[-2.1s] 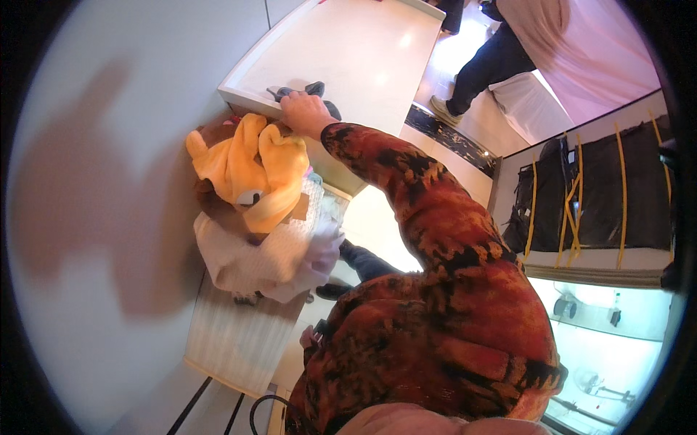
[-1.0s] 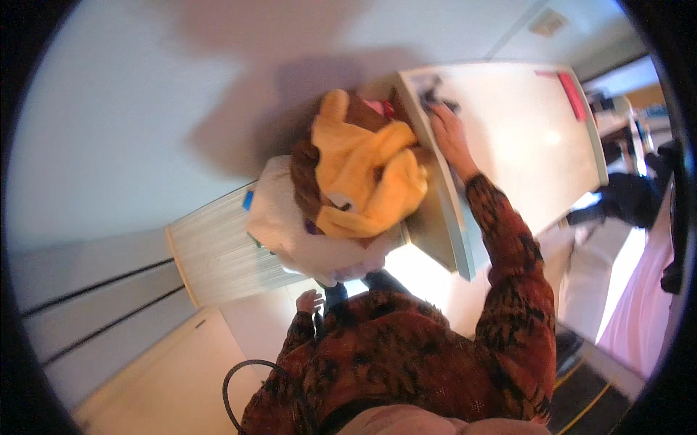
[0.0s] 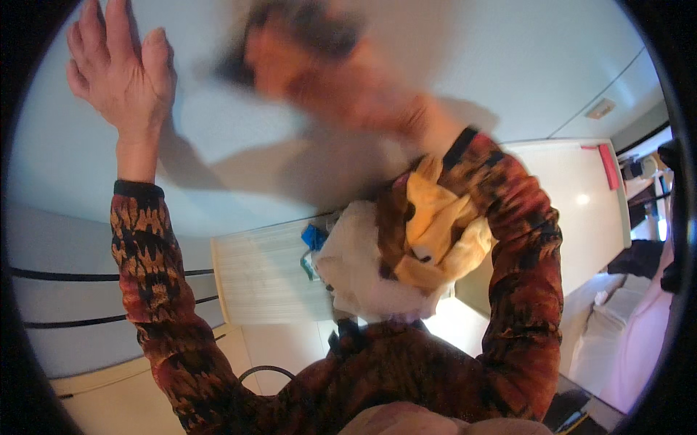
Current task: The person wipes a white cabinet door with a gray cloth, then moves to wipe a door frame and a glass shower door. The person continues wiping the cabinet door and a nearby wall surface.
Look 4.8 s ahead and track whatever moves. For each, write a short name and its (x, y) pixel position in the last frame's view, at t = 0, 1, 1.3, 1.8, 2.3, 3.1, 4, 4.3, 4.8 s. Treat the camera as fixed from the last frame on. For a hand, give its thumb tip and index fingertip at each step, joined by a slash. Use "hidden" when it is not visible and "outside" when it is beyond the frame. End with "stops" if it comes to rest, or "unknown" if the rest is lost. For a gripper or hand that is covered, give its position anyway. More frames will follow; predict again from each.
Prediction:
gray cloth: (294, 38) (205, 49) outside (610, 70) (442, 40) (190, 102) (213, 216) (205, 215) (202, 190)
left hand: (174, 24)/outside (137, 84)/(104, 61) (128, 99)/(96, 76) (116, 115)/(80, 93) (120, 108)/(85, 83) (165, 151)/(143, 128) (200, 204)/(203, 190) (184, 203)/(179, 186) (160, 199)/(159, 186)
right hand: (332, 117)/(308, 102) (189, 131)/(171, 106) outside (604, 41)/(616, 42) (408, 52)/(428, 23) (198, 137)/(170, 118) (218, 232)/(207, 172) (234, 221)/(229, 207) (258, 163)/(255, 157)

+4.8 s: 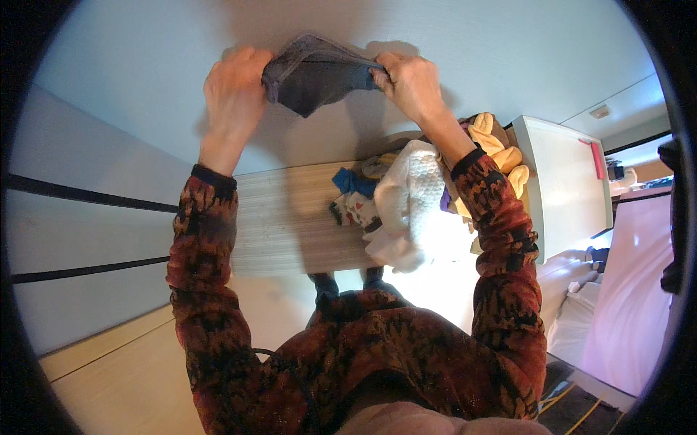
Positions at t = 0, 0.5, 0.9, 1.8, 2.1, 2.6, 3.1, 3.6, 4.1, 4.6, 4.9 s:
gray cloth: (316, 75) (322, 13) (306, 122) (172, 100) (273, 43) (378, 121) (497, 72) (471, 117) (356, 139) outside outside
left hand: (256, 72)/(268, 55) outside (296, 134)/(291, 126) (151, 98)/(145, 102) (281, 41)/(256, 39) (376, 126)/(370, 114) outside outside outside outside outside
right hand: (380, 69)/(380, 64) outside (329, 123)/(323, 113) (195, 86)/(194, 76) (299, 44)/(302, 30) (403, 120)/(405, 114) (486, 57)/(519, 63) (467, 114)/(460, 107) (369, 116)/(364, 109) outside unknown

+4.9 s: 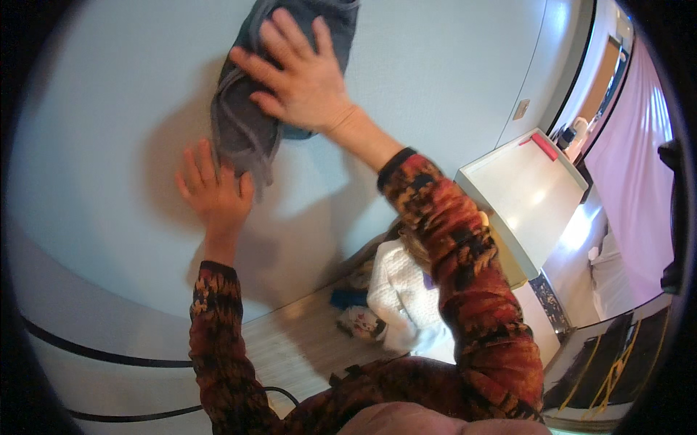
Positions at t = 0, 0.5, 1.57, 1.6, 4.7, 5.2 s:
gray cloth: (272, 87) (483, 20) (482, 110) (477, 121) (131, 394) (64, 357)
left hand: (241, 172)/(224, 145) (242, 174)/(223, 146) (227, 177)/(201, 148) (227, 178)/(201, 148) (129, 420)/(114, 390) (72, 341)/(57, 344)
right hand: (256, 101)/(235, 60) (471, 6)/(481, 2) (477, 100)/(479, 98) (476, 116)/(476, 115) unknown

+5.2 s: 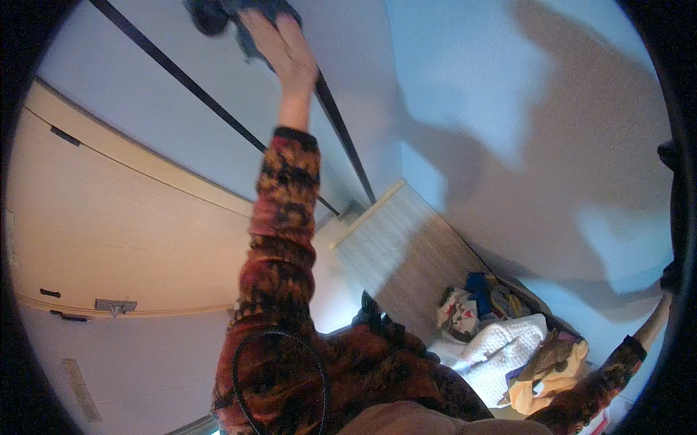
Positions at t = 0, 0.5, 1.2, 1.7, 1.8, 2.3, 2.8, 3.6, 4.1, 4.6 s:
gray cloth: (245, 20) (321, 107) (366, 147) (388, 168) (391, 188) (392, 108) (424, 52) (378, 190) outside (262, 39)
left hand: (284, 19)/(251, 4) (337, 118)/(331, 100) (227, 21)/outside (277, 27)/(261, 8) (276, 27)/(258, 7) (278, 25)/(255, 1) (273, 28)/(248, 5) (281, 21)/outside (195, 62)/(187, 42) (179, 58)/(151, 44)

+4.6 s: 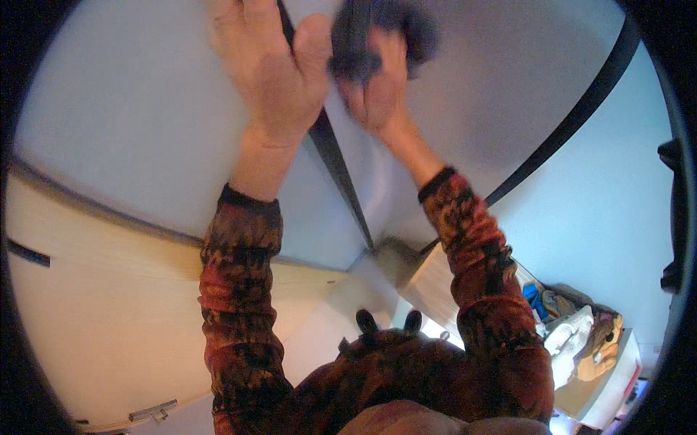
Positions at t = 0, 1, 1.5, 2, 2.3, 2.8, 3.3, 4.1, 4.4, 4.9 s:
gray cloth: (376, 38) (373, 164) (371, 203) (175, 162) (282, 246) (336, 232) (344, 233) (348, 181) (262, 13) hidden
left hand: (309, 14)/outside (88, 176)/(73, 118) (85, 239)/(58, 184) (163, 289)/(125, 253) (194, 306)/(141, 264) (192, 269)/(158, 251) (177, 260)/(151, 246) (176, 257)/(164, 243) (183, 254)/(185, 242) (201, 274)/(197, 264)

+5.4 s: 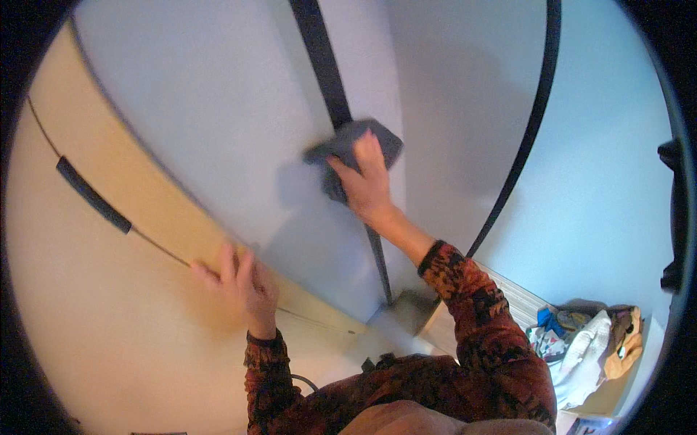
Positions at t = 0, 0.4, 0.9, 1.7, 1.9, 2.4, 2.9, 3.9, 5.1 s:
gray cloth: (354, 154) (194, 101) (301, 255) (300, 241) (284, 229) (292, 260) (325, 324) (194, 265) hidden
left hand: (252, 264)/(249, 255) (265, 248)/(246, 235) (260, 284)/(225, 265) (275, 267)/(231, 243) (277, 255)/(234, 226) (184, 326)/(166, 318) (170, 327)/(153, 321) (176, 338)/(169, 332) (205, 367)/(189, 359)
right hand: (338, 170)/(330, 154) (186, 133)/(179, 79) (298, 275)/(286, 263) (298, 260)/(289, 253) (287, 240)/(276, 226) (278, 282)/(275, 268) (329, 309)/(334, 311) (200, 292)/(186, 282) unknown

